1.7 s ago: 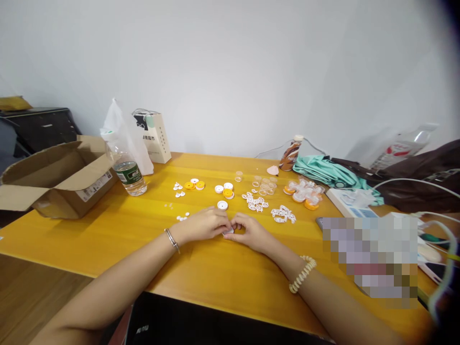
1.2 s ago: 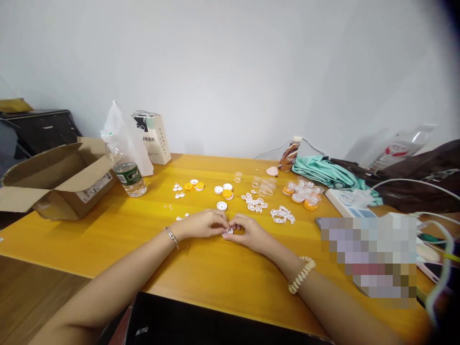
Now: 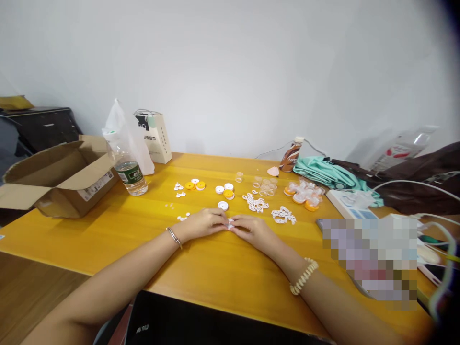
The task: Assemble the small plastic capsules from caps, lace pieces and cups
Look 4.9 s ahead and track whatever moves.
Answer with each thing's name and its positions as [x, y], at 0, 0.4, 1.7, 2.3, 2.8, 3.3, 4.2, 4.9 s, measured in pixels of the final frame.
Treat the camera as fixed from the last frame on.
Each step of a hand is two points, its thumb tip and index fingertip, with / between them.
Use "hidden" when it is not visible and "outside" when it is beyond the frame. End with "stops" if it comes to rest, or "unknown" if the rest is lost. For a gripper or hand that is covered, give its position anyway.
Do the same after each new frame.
left hand: [228, 228]/[231, 228] [228, 228]/[229, 228] [231, 225]/[231, 228] [230, 227]/[230, 230] [231, 227]/[229, 228] [186, 213]/[186, 211] [225, 228]/[225, 230] [199, 216]/[199, 215]

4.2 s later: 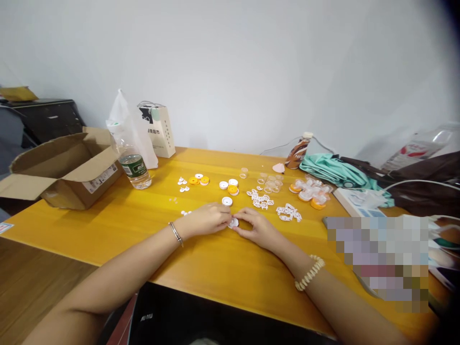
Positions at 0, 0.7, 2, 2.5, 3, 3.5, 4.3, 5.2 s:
left hand: [230, 224]/[230, 225] [203, 211]/[203, 210] [238, 214]/[239, 212] [234, 229]/[233, 219] [234, 227]/[232, 220] [235, 219]/[236, 221] [234, 213]/[235, 211] [235, 209]/[232, 206]
right hand: [235, 226]/[229, 220] [235, 226]/[232, 217] [240, 216]/[236, 212] [239, 221]/[236, 224] [242, 226]/[236, 228] [241, 220]/[237, 222] [236, 225]/[235, 213] [236, 225]/[235, 213]

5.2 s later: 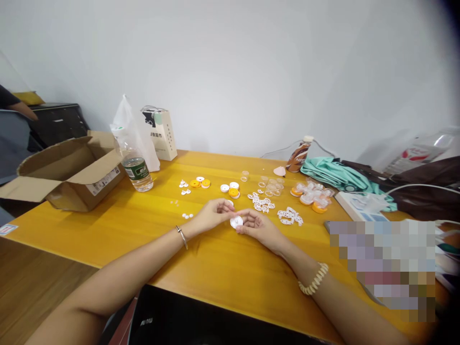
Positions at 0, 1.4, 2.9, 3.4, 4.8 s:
white round plastic base: [236, 222] [245, 214] hidden hidden hidden
orange round cap: [234, 193] [235, 209] [235, 231] [239, 237] [239, 237]
left hand: [235, 213]/[232, 210] [236, 213]/[240, 203] [236, 239]/[240, 233] [252, 219]/[253, 216] [233, 217]/[236, 213]
right hand: [237, 229]/[235, 216] [240, 219]/[246, 208] [265, 207]/[267, 208] [277, 215]/[277, 213] [265, 203]/[266, 202]

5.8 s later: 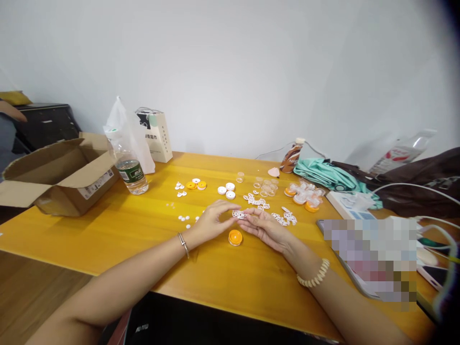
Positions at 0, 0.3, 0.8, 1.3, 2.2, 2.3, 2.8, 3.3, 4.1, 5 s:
white lace-like plastic piece: [236, 214] [237, 217] [242, 217] [241, 216] [240, 214] [240, 211] [241, 213] stops
white lace-like plastic piece: [242, 216] [241, 218] [246, 217] [267, 196] [246, 212] stops
right hand: [247, 217]/[243, 213] [246, 217]/[242, 213] [242, 218]/[243, 212] [269, 198]/[274, 196] [248, 213]/[246, 209] [248, 214]/[245, 209] [246, 214]/[242, 212] [245, 214]/[242, 211] [244, 215]/[242, 211] [246, 215]/[247, 206]

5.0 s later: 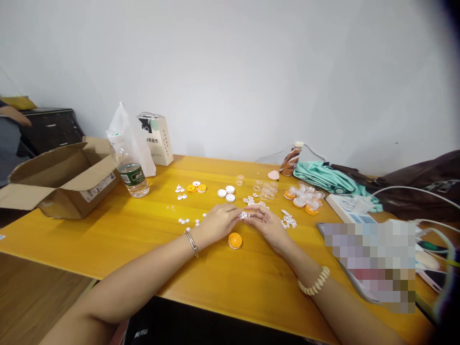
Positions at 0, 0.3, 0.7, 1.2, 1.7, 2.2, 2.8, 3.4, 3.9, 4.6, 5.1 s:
orange round cap: [235, 241] [235, 241] [235, 241] [235, 241] [235, 241] [235, 240] [235, 239] [239, 233] [241, 229] [242, 221] [243, 222]
white lace-like plastic piece: [244, 215] [245, 214] [244, 216] [246, 216] [245, 211] [235, 230] [236, 234] [240, 227] [241, 224] [241, 215] [238, 217]
white lace-like plastic piece: [245, 216] [246, 215] [246, 216] [247, 216] [247, 211] [235, 230] [237, 234] [241, 227] [242, 224] [242, 215] [239, 217]
clear plastic cup: [240, 180] [240, 180] [240, 180] [240, 180] [240, 180] [240, 180] [240, 180] [240, 180] [245, 182] [235, 206] [237, 217]
left hand: [241, 218]/[245, 215] [240, 217]/[245, 213] [240, 218]/[245, 213] [241, 220]/[245, 216] [245, 212]/[245, 210] [236, 234]/[241, 233] [233, 234]/[238, 239] [242, 216]/[242, 212] [242, 182]/[247, 178] [236, 209]/[241, 199] [240, 220]/[241, 212]
right hand: [246, 218]/[247, 209] [247, 218]/[247, 209] [247, 218]/[246, 209] [245, 218]/[247, 208] [249, 214]/[254, 207] [233, 248]/[238, 236] [233, 243]/[237, 239] [238, 239]/[237, 232] [242, 237]/[238, 225] [240, 226]/[238, 218] [238, 229]/[236, 219]

